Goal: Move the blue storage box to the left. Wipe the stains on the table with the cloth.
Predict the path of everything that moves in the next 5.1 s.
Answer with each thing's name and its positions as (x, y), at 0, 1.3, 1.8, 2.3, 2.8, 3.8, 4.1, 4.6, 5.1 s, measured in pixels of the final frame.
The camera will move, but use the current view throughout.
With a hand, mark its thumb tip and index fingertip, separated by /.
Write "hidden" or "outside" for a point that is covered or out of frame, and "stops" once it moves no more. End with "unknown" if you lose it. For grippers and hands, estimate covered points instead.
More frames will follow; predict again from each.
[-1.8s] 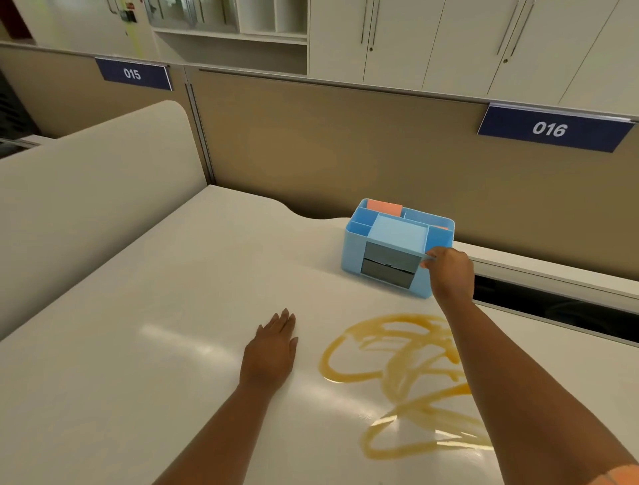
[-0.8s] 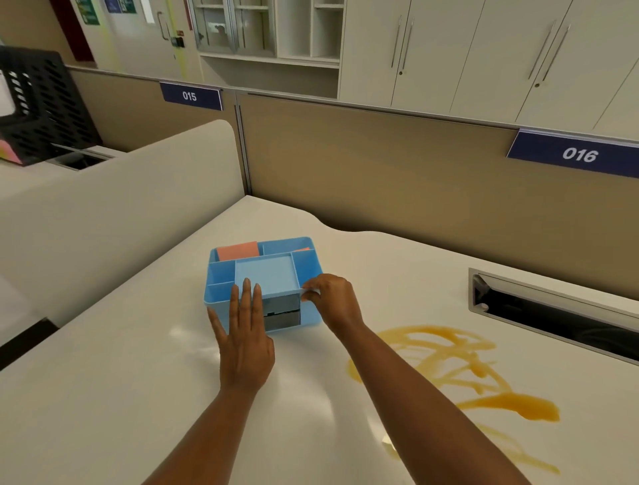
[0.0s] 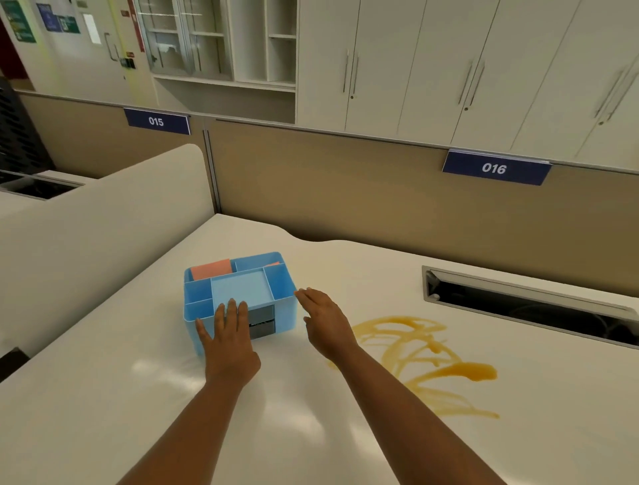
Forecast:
orange cloth with black trim: hidden outside outside outside outside outside (553, 395) (407, 331) (440, 309)
left hand: (248, 341)/(240, 296) (574, 414)/(574, 378) (580, 421)/(575, 386) (582, 422)/(578, 386) (564, 439)/(564, 409) (307, 374)/(290, 345) (309, 371)/(291, 345) (304, 368)/(292, 341) (303, 367)/(291, 342)
right hand: (308, 314)/(298, 286) outside outside outside outside (594, 406)/(622, 407) (504, 362)/(527, 357) (376, 321)/(386, 303) (459, 293)/(449, 287)

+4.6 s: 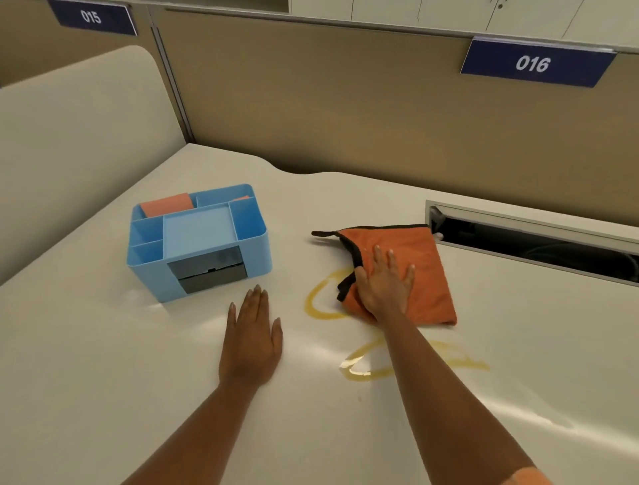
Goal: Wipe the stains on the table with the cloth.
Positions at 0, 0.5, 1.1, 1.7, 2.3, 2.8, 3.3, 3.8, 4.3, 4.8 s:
orange cloth with black trim: (396, 274) (436, 249) (468, 362) (425, 327) (342, 317) (511, 376) (393, 354) (335, 340) (461, 415) (345, 401)
left hand: (274, 316)/(262, 287) (274, 316)/(261, 288) (275, 317)/(261, 288) (278, 316)/(261, 285) (269, 320)/(261, 284) (267, 319)/(260, 286) (271, 319)/(261, 286) (270, 311)/(249, 275) stops
right hand: (362, 264)/(375, 243) (463, 229)/(450, 222) (464, 308)/(465, 318) (376, 280)/(435, 277) (295, 314)/(303, 275) (459, 340)/(481, 312) (354, 315)/(385, 293) (287, 336)/(288, 298) (414, 385)/(422, 343) (290, 402)/(289, 353)

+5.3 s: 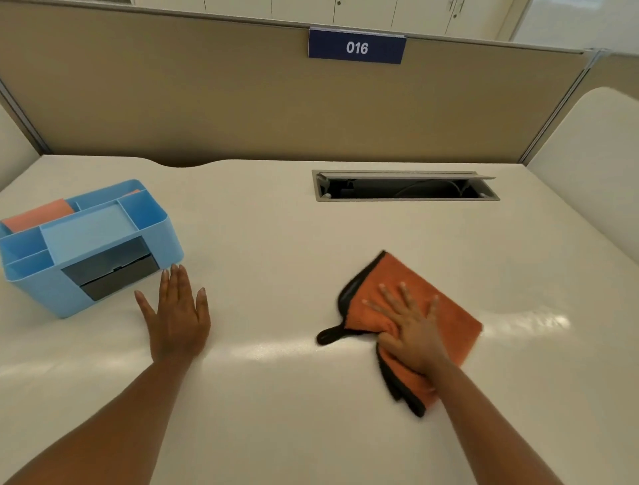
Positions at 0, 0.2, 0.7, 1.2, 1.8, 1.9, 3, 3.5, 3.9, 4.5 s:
orange cloth with black trim: (409, 325) (492, 319) (403, 321) (319, 285) (360, 332) (363, 329) (317, 337) (296, 337) (355, 338) (399, 267)
left hand: (200, 292)/(177, 267) (205, 293)/(182, 269) (214, 293)/(193, 266) (205, 289)/(187, 265) (209, 290)/(189, 266) (208, 290)/(189, 266) (205, 290)/(183, 261) (209, 289)/(188, 261) (206, 289)/(187, 265) (205, 291)/(195, 265)
right hand: (375, 333)/(365, 296) (451, 311)/(457, 282) (367, 303)/(379, 277) (336, 268)/(321, 265) (345, 278)/(354, 274) (305, 321)/(349, 280) (287, 364)/(268, 314) (246, 363)/(237, 316) (326, 365)/(304, 317) (353, 250)/(371, 233)

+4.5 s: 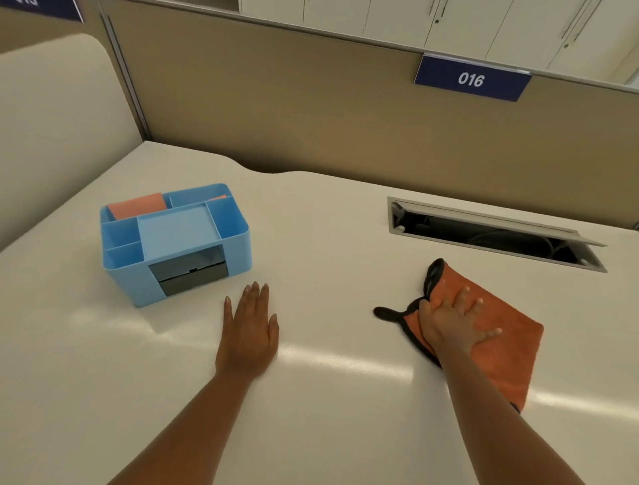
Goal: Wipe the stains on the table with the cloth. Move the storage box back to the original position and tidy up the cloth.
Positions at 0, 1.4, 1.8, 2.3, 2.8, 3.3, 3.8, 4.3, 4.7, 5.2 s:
blue storage box: (177, 243) (184, 225) (184, 227) (183, 231) (183, 238) (184, 238) (184, 238) (184, 238) (184, 238) (192, 236)
orange cloth with black trim: (476, 332) (355, 292) (244, 308) (344, 313) (349, 332) (323, 370) (406, 337) (351, 351) (346, 357) (346, 357)
left hand: (270, 316)/(263, 282) (180, 208)/(174, 207) (183, 220)/(179, 216) (191, 234)/(182, 226) (195, 249)/(187, 241) (186, 280)/(183, 252) (192, 293)/(183, 251) (195, 284)/(184, 246) (189, 276)/(172, 252) (185, 269)/(164, 251)
right hand: (425, 298)/(448, 284) (302, 274)/(321, 248) (182, 321)/(185, 283) (307, 333)/(293, 289) (291, 326)/(299, 288) (299, 407)/(270, 365) (357, 321)/(368, 290) (282, 329)/(297, 318) (256, 240)/(250, 217) (246, 240)/(245, 228)

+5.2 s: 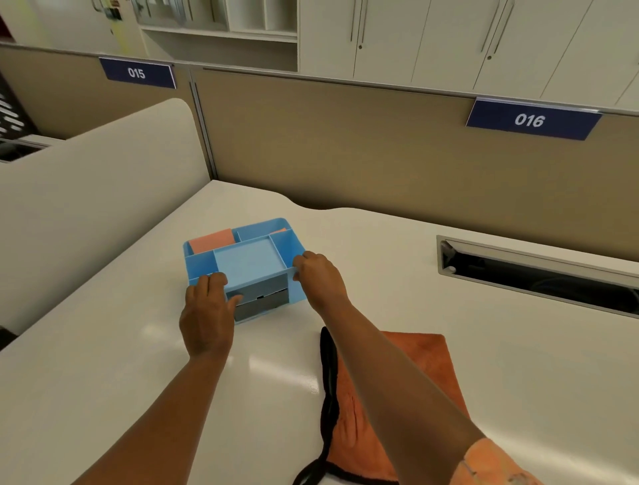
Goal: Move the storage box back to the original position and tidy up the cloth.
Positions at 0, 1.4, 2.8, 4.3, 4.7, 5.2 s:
blue storage box: (247, 271) (396, 236) stops
orange cloth with black trim: (391, 408) (391, 408) (382, 395) outside outside outside
left hand: (238, 301)/(222, 284) (370, 276)/(368, 228) (346, 348)/(327, 321) (588, 357)/(571, 320) (593, 358)/(572, 325) (594, 357)/(574, 324)
right hand: (294, 275)/(294, 264) (468, 281)/(444, 238) (412, 390)/(429, 386) outside outside outside

